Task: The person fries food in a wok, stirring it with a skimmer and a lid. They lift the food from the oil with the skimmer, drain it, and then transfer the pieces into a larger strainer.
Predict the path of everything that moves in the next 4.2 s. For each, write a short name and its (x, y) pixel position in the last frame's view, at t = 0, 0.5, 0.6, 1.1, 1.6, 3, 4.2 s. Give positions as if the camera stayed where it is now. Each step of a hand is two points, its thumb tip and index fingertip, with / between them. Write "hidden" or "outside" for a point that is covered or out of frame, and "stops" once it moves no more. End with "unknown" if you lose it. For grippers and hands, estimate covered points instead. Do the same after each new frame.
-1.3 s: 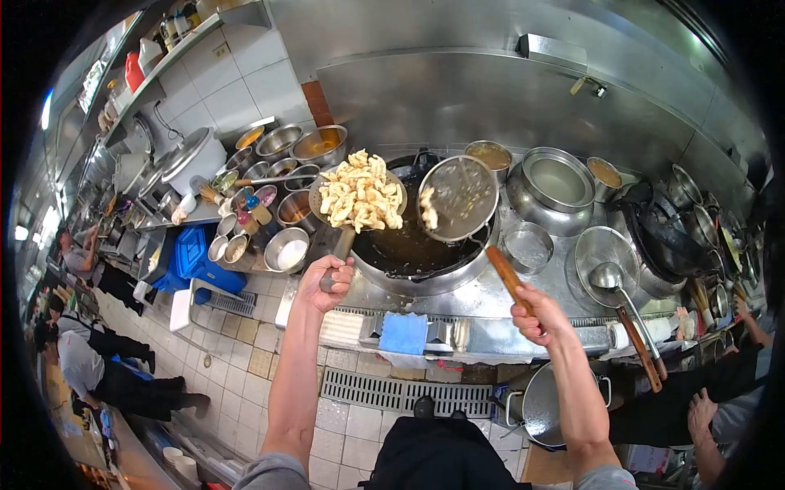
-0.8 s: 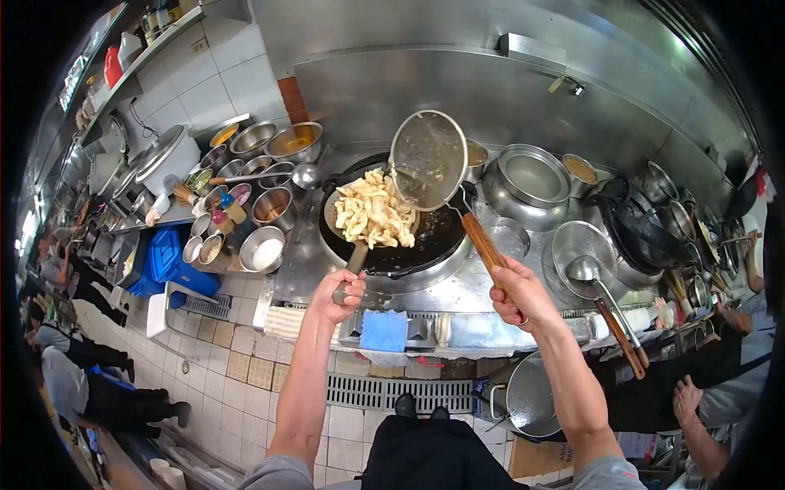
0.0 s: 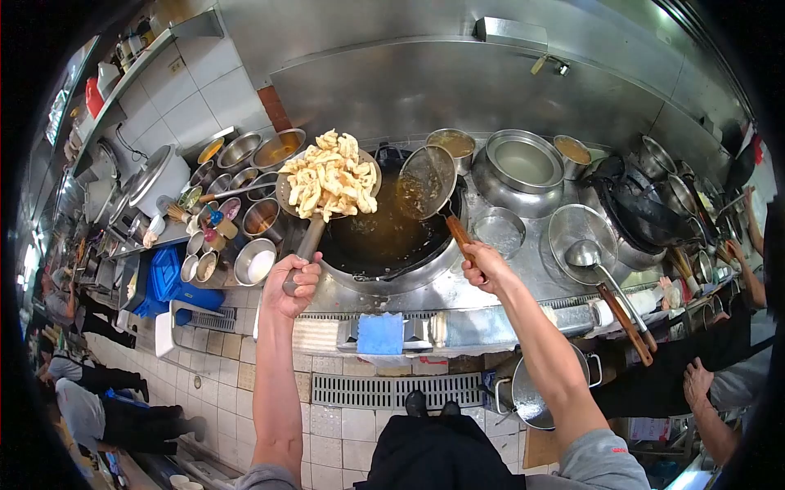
perforated metal skimmer with fried food: (329, 179) (318, 182) (318, 182) (320, 182) (320, 183) (329, 195) (545, 217)
mesh strainer with wooden handle: (427, 183) (372, 208) (367, 214) (414, 166) (436, 122) (455, 132) (603, 226)
left hand: (300, 264)/(318, 256) (287, 265)/(307, 257) (288, 264)/(308, 256) (291, 263)/(307, 257) (291, 266)/(307, 259) (299, 287)/(316, 278) (468, 271)/(490, 275)
right hand: (465, 246)/(466, 248) (430, 269)/(432, 274) (432, 274)/(435, 286) (494, 255)/(487, 258) (500, 214)/(500, 199) (501, 233)/(508, 207) (569, 346)/(572, 326)

